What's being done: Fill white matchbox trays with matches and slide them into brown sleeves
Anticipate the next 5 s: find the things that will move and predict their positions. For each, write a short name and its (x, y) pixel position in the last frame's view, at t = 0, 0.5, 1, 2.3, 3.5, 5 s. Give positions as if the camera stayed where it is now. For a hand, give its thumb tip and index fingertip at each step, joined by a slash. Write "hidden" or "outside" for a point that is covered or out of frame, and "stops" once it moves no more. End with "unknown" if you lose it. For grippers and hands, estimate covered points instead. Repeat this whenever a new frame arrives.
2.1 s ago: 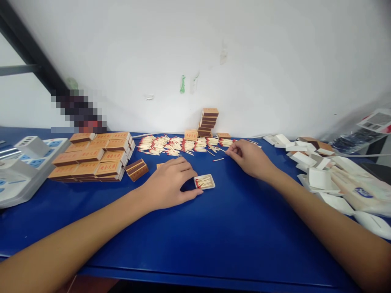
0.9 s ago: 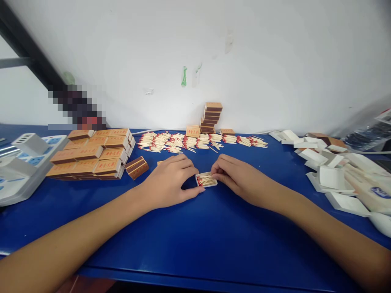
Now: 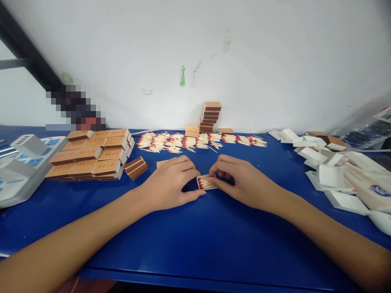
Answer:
right hand: (211, 178)/(211, 180) (219, 152)/(222, 155) (217, 150)/(216, 148) (229, 151)/(232, 156) (218, 158)/(220, 160) (223, 161)/(227, 166)

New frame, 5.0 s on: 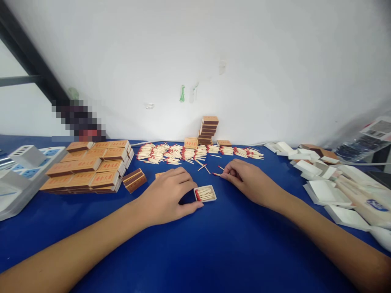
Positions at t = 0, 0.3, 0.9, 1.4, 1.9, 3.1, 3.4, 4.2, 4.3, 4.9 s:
red-tipped match: (207, 169) (207, 169) (207, 169) (207, 169) (207, 169) (207, 169) (207, 169) (208, 168) (208, 166) (206, 186)
right hand: (222, 173)/(227, 178) (225, 172)/(227, 176) (224, 176)/(229, 181) (221, 182)/(229, 185) (223, 179)/(225, 184) (222, 174)/(227, 177) (222, 168)/(227, 175) (209, 169)/(215, 171) (211, 169)/(215, 172) (214, 184)/(216, 188)

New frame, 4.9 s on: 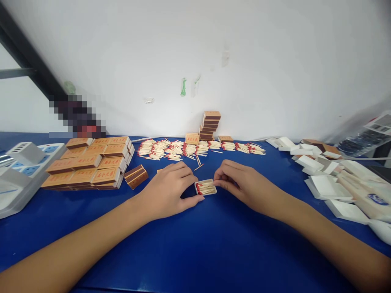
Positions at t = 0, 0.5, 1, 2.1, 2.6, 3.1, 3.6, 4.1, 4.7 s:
red-tipped match: hidden hidden hidden (217, 153) (216, 155) (203, 178) hidden hidden hidden
red-tipped match: hidden hidden hidden (198, 160) (198, 160) (198, 160) (198, 159) (207, 164) (203, 178)
right hand: (217, 180)/(219, 184) (215, 187)/(215, 190) (208, 172)/(199, 169) (220, 151)/(222, 154) (221, 153)/(224, 155) (210, 176)/(211, 181) (198, 161)/(206, 162) (214, 162)/(215, 165) (211, 176)/(210, 180)

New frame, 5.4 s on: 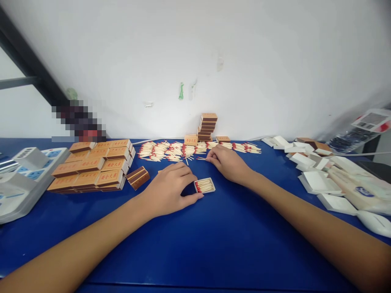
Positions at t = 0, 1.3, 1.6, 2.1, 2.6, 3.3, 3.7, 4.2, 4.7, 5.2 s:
white matchbox tray: (205, 186) (203, 188) (202, 182) (205, 181) (206, 174) (206, 170) (205, 170) (204, 169) (205, 170) hidden
brown matchbox sleeve: (160, 172) (167, 175) (172, 175) (185, 180) (187, 176) (188, 172) (188, 171) (188, 170) (191, 171) (195, 166)
left hand: (202, 195)/(198, 183) (178, 175)/(173, 166) (173, 182)/(169, 176) (184, 189)/(188, 175) (187, 185)/(190, 173) (188, 181)/(190, 168) (189, 182)/(190, 168) (188, 180)/(192, 164) (192, 181)/(193, 163) (202, 182)/(196, 160)
right hand: (208, 157)/(210, 161) (214, 190)/(208, 175) (210, 189)/(209, 180) (213, 187)/(208, 179) (212, 181)/(210, 172) (212, 175)/(214, 170) (209, 177)/(211, 170) (209, 177)/(209, 168) (207, 177)/(208, 167) (201, 191)/(201, 151)

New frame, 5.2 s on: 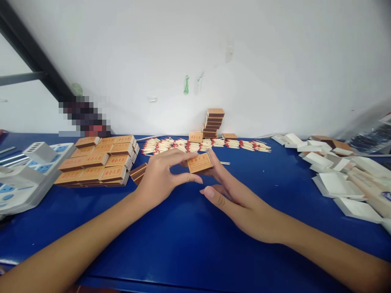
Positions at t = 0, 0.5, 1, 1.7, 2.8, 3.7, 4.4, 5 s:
brown matchbox sleeve: (200, 164) (198, 166) (111, 149) hidden hidden hidden hidden hidden
brown matchbox sleeve: (139, 173) (139, 173) (139, 173) (144, 177) (189, 176) (165, 172) stops
red-tipped match: (225, 163) (225, 163) (225, 163) (225, 163) (225, 163) (222, 162) (217, 185) hidden
left hand: (206, 180)/(200, 157) (201, 178)/(199, 157) (119, 163)/(117, 148) (153, 175)/(144, 170) (192, 184)/(189, 172) (219, 194)/(213, 175) (214, 190)/(210, 179) (215, 193)/(212, 182)
right hand: (205, 190)/(206, 148) (207, 183)/(202, 149) (216, 167)/(209, 158) (222, 161)/(217, 162) unknown

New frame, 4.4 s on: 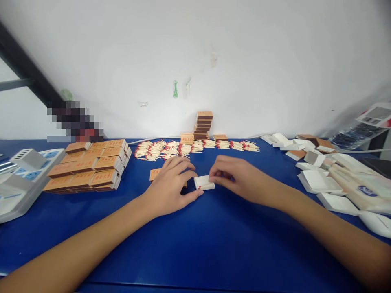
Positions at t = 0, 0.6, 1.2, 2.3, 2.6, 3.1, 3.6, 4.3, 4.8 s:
red-tipped match: hidden (223, 149) (210, 167) (202, 187) hidden hidden hidden hidden hidden
red-tipped match: hidden hidden hidden hidden hidden hidden (234, 154) (235, 158) (206, 178)
right hand: (212, 175)/(214, 178) (226, 150)/(226, 151) (216, 164)/(217, 167) (210, 182)/(210, 186) (229, 152)/(230, 155) (238, 149)/(241, 152) (235, 153)/(241, 157) (235, 156)/(242, 160) (213, 176)/(214, 179)

